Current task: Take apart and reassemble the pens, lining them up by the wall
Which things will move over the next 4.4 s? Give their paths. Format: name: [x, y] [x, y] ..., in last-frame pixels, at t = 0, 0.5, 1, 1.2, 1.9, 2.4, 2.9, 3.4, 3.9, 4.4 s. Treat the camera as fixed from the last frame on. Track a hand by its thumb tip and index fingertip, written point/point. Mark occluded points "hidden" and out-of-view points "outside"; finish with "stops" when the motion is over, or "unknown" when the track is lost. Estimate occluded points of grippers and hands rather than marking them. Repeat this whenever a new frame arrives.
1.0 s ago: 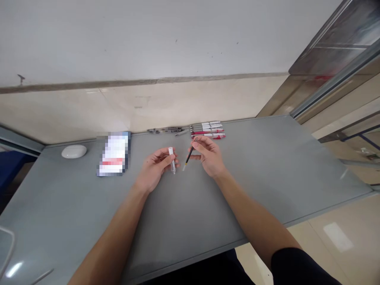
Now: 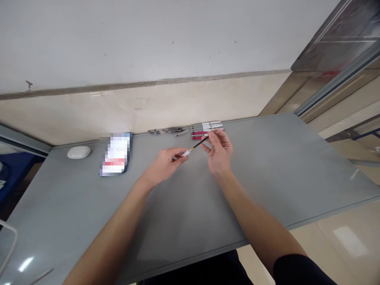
white pen barrel: [183, 155] [184, 157] [183, 156] [184, 156] [171, 158] [162, 159] [161, 158] [162, 158] [161, 160] [162, 162]
black ink refill: [199, 143] [191, 149] [191, 148] [190, 148] [177, 143] [158, 141] stops
gray pen grip with tip: [182, 133] [182, 133] [182, 133] [182, 133] [182, 133] [182, 133] [178, 136] [178, 133] [181, 144] [186, 152]
left hand: [189, 157]/[192, 157] [187, 159]/[187, 166] [188, 159]/[188, 166] [189, 159]/[187, 166] [178, 155]/[179, 158] [163, 150]/[167, 149] [163, 151]/[167, 150] [164, 151]/[167, 149] [162, 153]/[166, 150] [165, 155]/[169, 152]
right hand: [211, 135]/[214, 133] [196, 142]/[198, 141] [195, 142]/[197, 140] [194, 142]/[198, 142] [185, 142]/[184, 138] [184, 134]/[179, 135] [181, 131]/[179, 135] [178, 131]/[174, 132] [180, 138]/[178, 136] [186, 151]/[186, 147]

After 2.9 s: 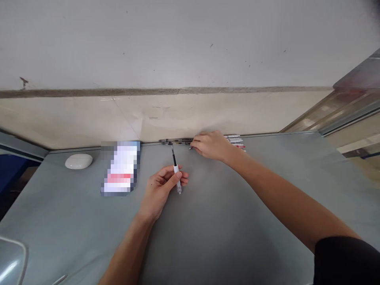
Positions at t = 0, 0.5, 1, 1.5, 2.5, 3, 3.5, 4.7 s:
white pen barrel: [178, 180] [179, 180] [178, 184] [179, 187] [190, 179] [191, 179] [194, 179] [197, 189]
black ink refill: [174, 159] [175, 159] [174, 161] [178, 163] [203, 169] [203, 173] [205, 173] hidden
gray pen grip with tip: [192, 147] [194, 145] [200, 162] [207, 174] [222, 160] [225, 158] [223, 159] [216, 166]
left hand: [181, 172]/[183, 168] [182, 172]/[183, 167] [182, 177]/[184, 170] [185, 180]/[187, 172] [198, 183]/[196, 191] [197, 186]/[193, 193] [197, 185]/[190, 192] [211, 186]/[207, 194]
right hand: [198, 145]/[194, 147] [195, 144]/[189, 144] [203, 158]/[199, 154] [210, 176]/[210, 169] [229, 159]/[232, 155] [235, 156]/[238, 153] [229, 158]/[232, 154] [222, 164]/[224, 160]

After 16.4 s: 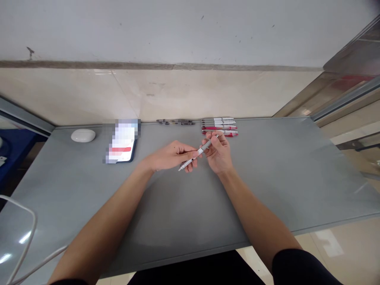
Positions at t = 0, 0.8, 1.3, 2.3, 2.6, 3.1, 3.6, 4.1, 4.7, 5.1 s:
white pen barrel: [191, 160] [190, 157] [190, 160] [192, 156] [192, 155] [188, 138] [197, 136] [225, 137] [221, 144] [221, 143]
gray pen grip with tip: [208, 144] [208, 142] [208, 144] [210, 144] [211, 144] [169, 125] [176, 143] [205, 148] [199, 148] [199, 147]
left hand: [201, 153]/[196, 166] [200, 151]/[195, 164] [200, 153]/[199, 164] [202, 152]/[195, 164] [202, 152]/[197, 162] [187, 133]/[181, 135] [188, 143]/[190, 140] [181, 153]/[183, 149] [189, 162]/[184, 143] [189, 162]/[183, 143]
right hand: [212, 137]/[213, 136] [212, 136]/[213, 135] [212, 138]/[213, 137] [215, 137]/[217, 138] [217, 136]/[218, 136] [206, 136]/[202, 135] [209, 133]/[209, 129] [232, 132]/[230, 130] [240, 136]/[227, 145] [239, 135]/[229, 145]

